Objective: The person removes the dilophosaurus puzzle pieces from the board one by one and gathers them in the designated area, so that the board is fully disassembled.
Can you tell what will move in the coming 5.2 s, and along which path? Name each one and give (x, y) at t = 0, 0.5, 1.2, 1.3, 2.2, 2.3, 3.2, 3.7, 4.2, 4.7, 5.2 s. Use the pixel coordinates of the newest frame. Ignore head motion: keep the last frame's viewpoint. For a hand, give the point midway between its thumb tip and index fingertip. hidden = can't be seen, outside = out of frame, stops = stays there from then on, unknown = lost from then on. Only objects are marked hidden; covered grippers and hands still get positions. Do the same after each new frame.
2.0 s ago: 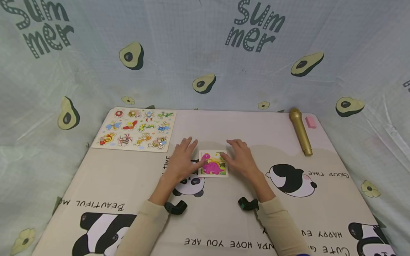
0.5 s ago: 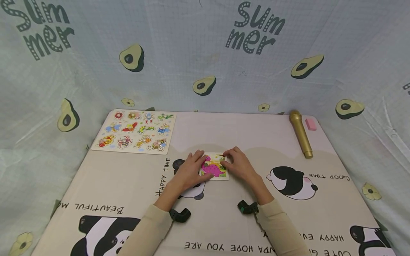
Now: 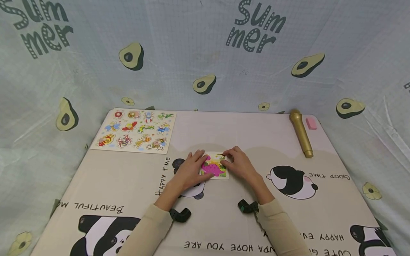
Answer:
cream and dark green corner puzzle piece: (221, 156) (221, 157) (221, 157) (221, 157) (221, 156) (221, 156) (232, 149) (247, 145) (259, 146) (262, 148) (262, 148)
right hand: (220, 159) (220, 158) (220, 158) (220, 157) (221, 155) (221, 155) (232, 147) (248, 143) (260, 143) (264, 146) (263, 147)

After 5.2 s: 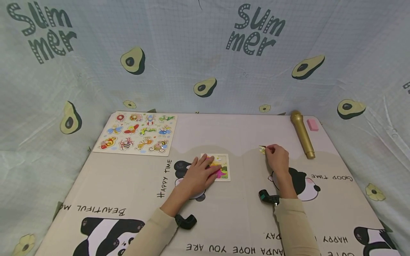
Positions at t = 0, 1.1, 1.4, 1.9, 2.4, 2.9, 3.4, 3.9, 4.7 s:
right hand: (264, 149) (257, 144) (247, 145) (229, 151) (221, 153) (217, 159) (218, 159) (218, 159) (216, 156)

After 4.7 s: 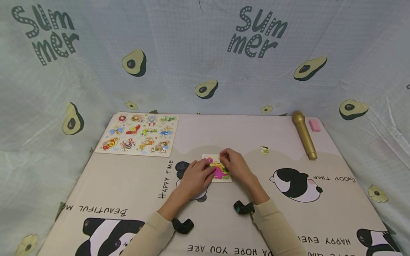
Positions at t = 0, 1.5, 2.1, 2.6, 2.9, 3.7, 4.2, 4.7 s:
cream puzzle piece with pink tab: (217, 159) (233, 149) (247, 147) (252, 148) stops
right hand: (217, 157) (235, 148) (250, 146) (255, 147) (254, 148) (254, 149) (248, 145) (233, 146)

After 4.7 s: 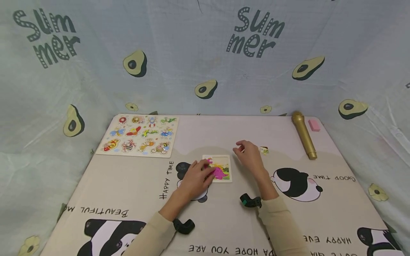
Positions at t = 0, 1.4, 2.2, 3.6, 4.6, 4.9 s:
pink dinosaur head puzzle piece: (209, 160) (209, 161) (209, 161) (210, 158) (233, 148) (238, 148)
right hand: (232, 147) (210, 162) (210, 162) (210, 157) (234, 148) (239, 148)

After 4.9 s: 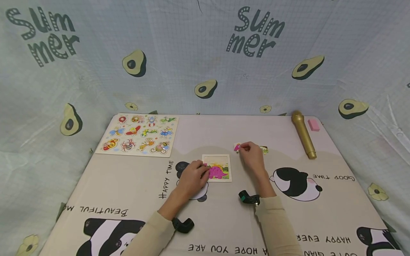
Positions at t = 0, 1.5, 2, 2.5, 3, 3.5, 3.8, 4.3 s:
left hand: (207, 170) (208, 170) (207, 170) (207, 170) (207, 170) (209, 171) (213, 175) (216, 177)
right hand: (238, 148) (240, 151) (237, 147) (228, 153) (222, 162) (222, 165) stops

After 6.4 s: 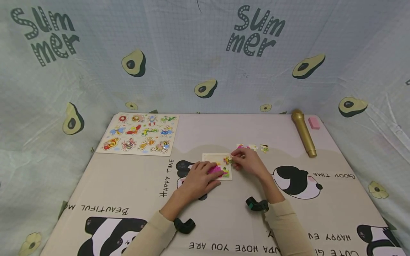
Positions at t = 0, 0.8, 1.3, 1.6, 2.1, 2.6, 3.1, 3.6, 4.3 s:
yellow and green puzzle piece: (228, 160) (251, 151) (260, 152) (265, 154) (264, 156) (264, 157) (264, 157) (263, 157) hidden
right hand: (229, 158) (252, 149) (263, 150) (267, 154) (266, 157) (266, 157) (266, 157) (260, 150) (242, 149)

